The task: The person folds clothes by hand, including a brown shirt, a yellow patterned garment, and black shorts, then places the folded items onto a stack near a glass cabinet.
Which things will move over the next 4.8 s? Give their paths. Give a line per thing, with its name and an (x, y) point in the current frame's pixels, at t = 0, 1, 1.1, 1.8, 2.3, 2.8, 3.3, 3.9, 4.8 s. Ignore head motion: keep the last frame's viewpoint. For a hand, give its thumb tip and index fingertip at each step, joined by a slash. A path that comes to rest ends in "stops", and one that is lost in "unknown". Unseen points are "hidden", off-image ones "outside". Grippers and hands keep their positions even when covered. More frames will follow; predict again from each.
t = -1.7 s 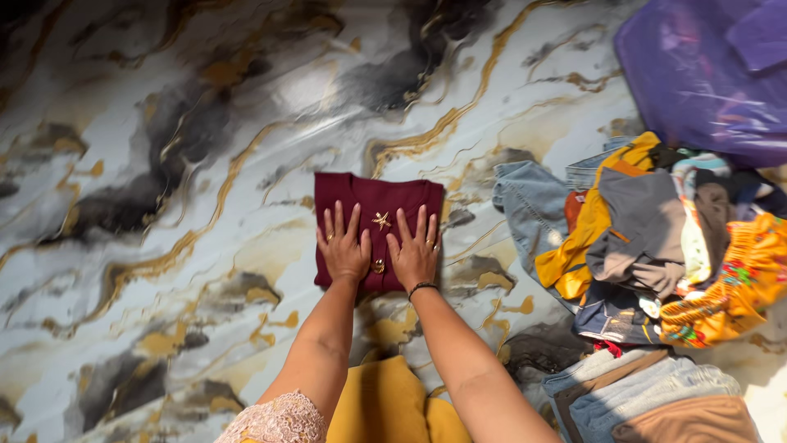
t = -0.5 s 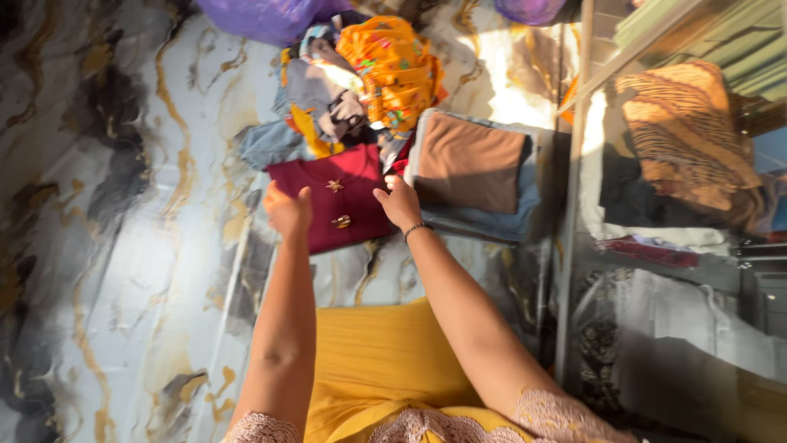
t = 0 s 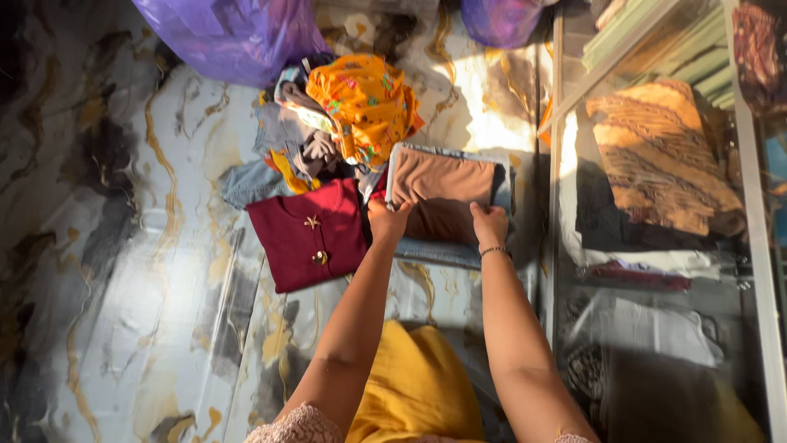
folded maroon shirt: (310, 234) (314, 244) (313, 243) (353, 189) (479, 196) (483, 195) (534, 196) (509, 189) (522, 188)
folded brown shirt: (443, 194) (313, 242) (314, 242) (356, 196) (489, 195) (491, 196) (536, 198) (513, 197) (522, 179)
stack of folded jeans: (449, 244) (449, 244) (449, 244) (449, 244) (449, 244) (462, 252) (480, 243) (462, 228) (473, 240)
left hand: (410, 201)/(380, 201) (286, 261)/(265, 266) (288, 258)/(286, 270) (330, 217)/(329, 204) (454, 209)/(417, 183) (455, 199)/(437, 201) (495, 177)/(469, 150) (487, 205)/(445, 203) (499, 187)/(464, 164)
right hand: (472, 204)/(487, 209) (342, 230)/(369, 218) (339, 231)/(368, 230) (393, 202)/(397, 196) (516, 210)/(533, 217) (521, 215)/(544, 218) (565, 228)/(598, 252) (543, 167)/(549, 175) (507, 175)/(539, 157)

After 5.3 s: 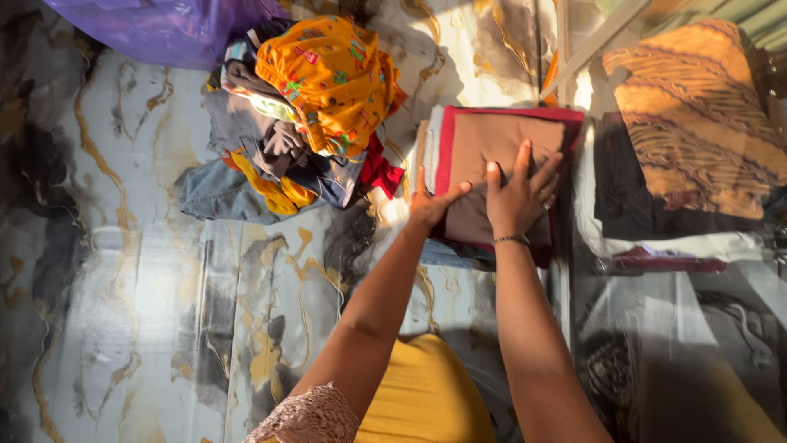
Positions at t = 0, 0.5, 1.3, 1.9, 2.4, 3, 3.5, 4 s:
folded brown shirt: (502, 175) (494, 189) stops
yellow patterned shorts: (330, 81) (330, 81) (358, 209) (322, 249) (340, 244) (328, 248) (340, 231) (327, 260)
left hand: (468, 190)/(419, 171) (397, 158)/(353, 138) (263, 259)/(234, 228) (187, 327)/(193, 318) (249, 310)/(252, 300) (223, 345)/(190, 358) (238, 371)/(226, 344) (222, 353)/(199, 348)
right hand: (490, 166)/(528, 142) (500, 164)/(536, 141) (299, 229)/(279, 223) (349, 279)/(329, 266) (355, 272)/(342, 264) (330, 330)/(361, 314) (344, 331)/(361, 306) (346, 326)/(338, 304)

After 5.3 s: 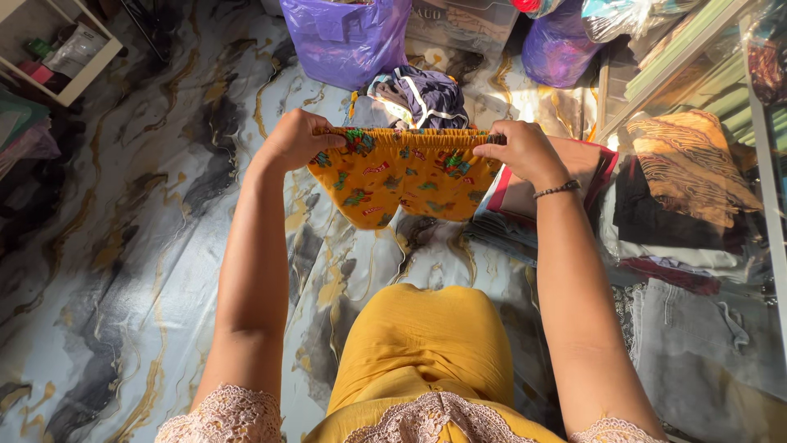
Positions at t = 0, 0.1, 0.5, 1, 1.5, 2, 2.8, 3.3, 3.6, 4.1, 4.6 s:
yellow patterned shorts: (403, 172) (408, 170) (411, 188) (377, 210) (396, 221) (409, 221) (399, 189) (401, 192) (400, 180) (399, 181) (377, 179)
left hand: (342, 144)/(336, 136) (344, 143)/(336, 136) (359, 149)/(351, 146) (371, 151)/(352, 150) (374, 182)/(383, 146) (415, 191)/(414, 165) (375, 137)/(411, 131) (370, 141)/(406, 132) (370, 140)/(405, 129) (366, 122)/(398, 108) (347, 113)/(348, 101)
right hand: (477, 153)/(498, 147) (479, 154)/(499, 143) (448, 168)/(467, 157) (400, 247)/(409, 239) (419, 214)/(423, 203) (421, 184)/(419, 171) (413, 193)/(416, 177) (432, 181)/(438, 170) (431, 188)/(419, 176) (428, 209)/(419, 205) (405, 228)/(408, 218)

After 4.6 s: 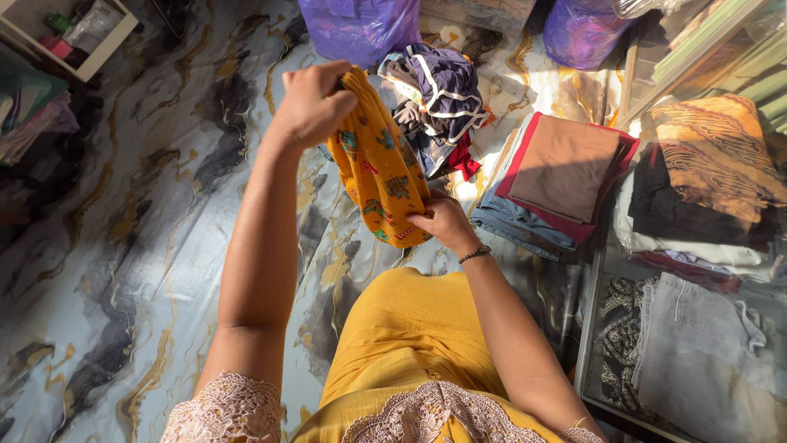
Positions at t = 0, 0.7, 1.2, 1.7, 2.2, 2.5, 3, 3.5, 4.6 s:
yellow patterned shorts: (380, 166) (363, 183) (373, 222) (371, 229) (363, 230) (352, 230) (355, 240) (379, 205) (379, 139)
left hand: (348, 96)/(350, 82) (290, 194)/(292, 182) (310, 239)/(297, 238) (318, 228)/(310, 235) (362, 248)/(363, 225) (344, 242)/(346, 224) (312, 233)/(298, 238) (371, 194)/(374, 195) (367, 133)/(360, 117)
right hand: (410, 218)/(412, 207) (445, 206)/(444, 198) (432, 228)/(436, 220) (422, 238)/(435, 237) (415, 208)/(421, 193) (412, 225)/(424, 211) (407, 225)/(413, 216) (366, 198)/(378, 191) (399, 134)/(399, 114)

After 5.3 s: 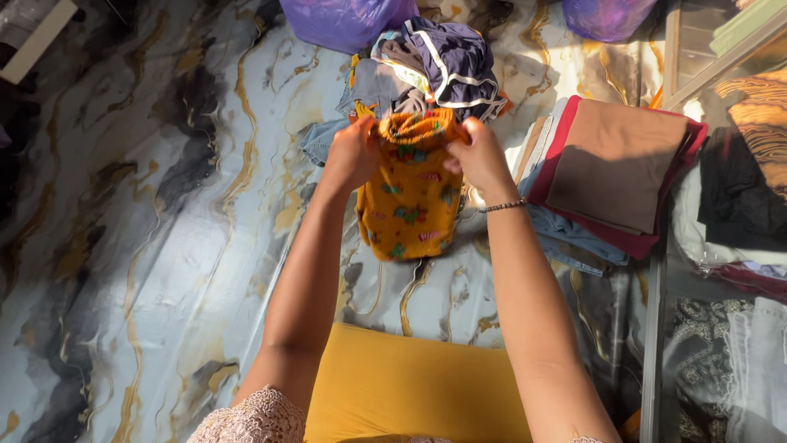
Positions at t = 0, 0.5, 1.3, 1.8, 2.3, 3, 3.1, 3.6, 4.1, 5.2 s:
yellow patterned shorts: (411, 185) (410, 186) (409, 238) (408, 235) (402, 229) (434, 223) (430, 223) (428, 236) (422, 231) (433, 242)
left hand: (380, 133)/(378, 122) (391, 235)/(391, 218) (402, 227)/(394, 229) (397, 211)/(388, 208) (432, 211)/(417, 207) (395, 202)/(385, 205) (396, 205)/(384, 204) (418, 207)/(412, 218) (393, 217)/(381, 220) (423, 222)/(407, 191)
right hand: (449, 142)/(454, 132) (449, 229)/(443, 212) (420, 229)/(435, 221) (425, 209)/(435, 201) (433, 214)/(448, 212) (407, 215)/(412, 205) (431, 212)/(437, 205) (445, 216)/(462, 214) (448, 219)/(467, 218) (438, 219)/(464, 196)

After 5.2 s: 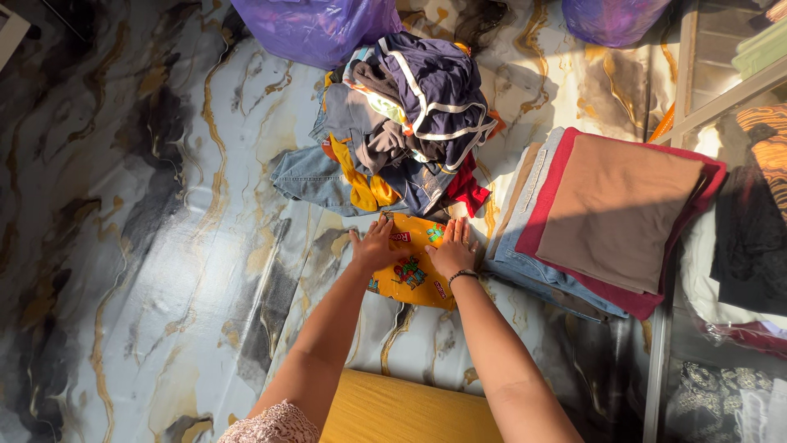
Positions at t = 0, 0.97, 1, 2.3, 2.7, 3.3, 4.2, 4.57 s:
navy garment with white trim: (439, 98) (434, 100) (433, 99) (400, 290) (400, 290) (400, 290) hidden hidden
black shorts: hidden hidden hidden (328, 285) (336, 341) (326, 325) (324, 405) (354, 403)
left hand: (409, 256)/(389, 220) (382, 179)/(374, 174) (380, 178)/(373, 173) (300, 220)/(312, 225) (297, 311)/(247, 276) (273, 303)/(253, 282) (274, 320)/(313, 298) (285, 362)/(299, 345)
right hand: (426, 247)/(454, 218) (388, 126)/(383, 105) (387, 124)/(378, 103) (321, 219)/(326, 197) (345, 307)/(334, 276) (382, 313)/(375, 260) (321, 357)/(313, 329) (316, 346)/(312, 333)

